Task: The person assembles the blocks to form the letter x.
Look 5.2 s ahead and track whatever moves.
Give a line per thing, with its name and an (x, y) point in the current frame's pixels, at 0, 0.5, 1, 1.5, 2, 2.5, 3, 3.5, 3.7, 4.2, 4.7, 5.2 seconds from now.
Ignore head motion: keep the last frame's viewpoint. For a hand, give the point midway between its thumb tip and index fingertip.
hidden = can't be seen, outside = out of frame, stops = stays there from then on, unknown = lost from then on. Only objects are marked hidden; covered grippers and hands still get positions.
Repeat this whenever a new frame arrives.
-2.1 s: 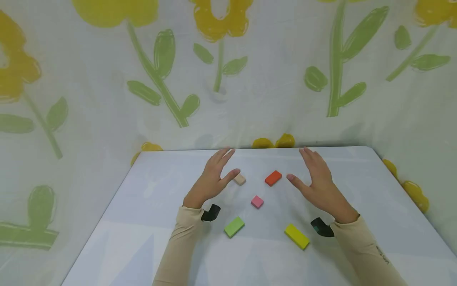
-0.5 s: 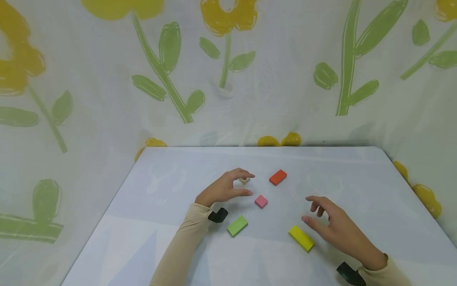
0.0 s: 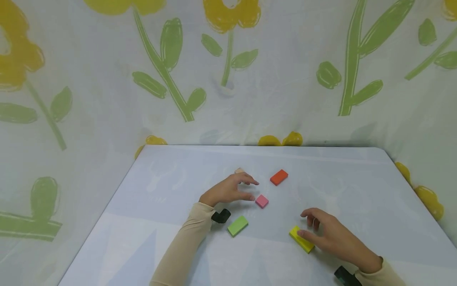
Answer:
yellow rectangular block: (301, 240) (301, 240) (301, 240) (301, 240) (301, 239) (301, 239) (299, 238) (296, 234) (295, 232) (290, 227) (288, 225) (286, 225)
left hand: (255, 193) (257, 198) (258, 202) stops
right hand: (298, 228) (299, 238) (299, 242) (299, 243) (301, 245) (301, 245) (300, 243) (297, 240) (295, 238) (290, 232) (287, 230) (285, 229)

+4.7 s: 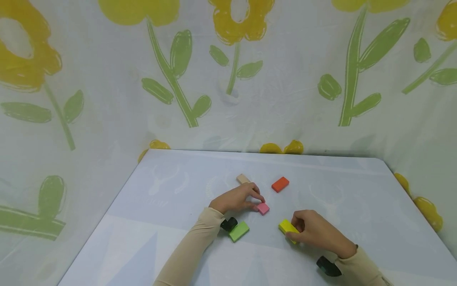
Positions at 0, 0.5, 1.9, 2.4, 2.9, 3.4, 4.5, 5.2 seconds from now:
yellow rectangular block: (289, 230) (288, 231) (281, 226) (279, 224) (276, 222) (274, 221) stops
right hand: (289, 236) (287, 234) (280, 230) (277, 228) (275, 226) stops

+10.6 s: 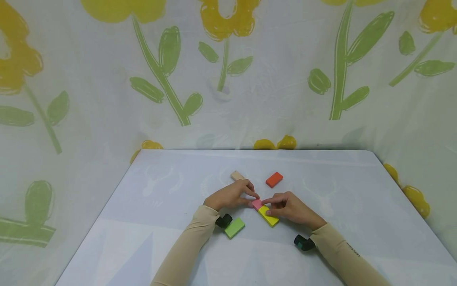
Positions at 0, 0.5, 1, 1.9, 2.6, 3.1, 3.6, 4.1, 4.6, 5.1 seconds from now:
left hand: (255, 203) (255, 203) (255, 203) (239, 187) (228, 210) (229, 223) (230, 230) stops

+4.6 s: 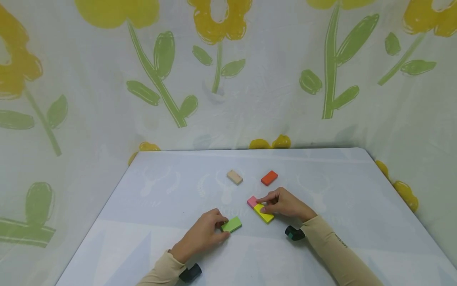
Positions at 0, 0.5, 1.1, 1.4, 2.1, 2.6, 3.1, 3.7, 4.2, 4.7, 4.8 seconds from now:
green rectangular block: (231, 226) (231, 226) (230, 226) (229, 224) (229, 218) (231, 215) (233, 214) (235, 213) stops
left hand: (228, 230) (227, 231) (227, 231) (226, 229) (226, 223) (228, 220) (229, 219) (231, 219) (233, 219) stops

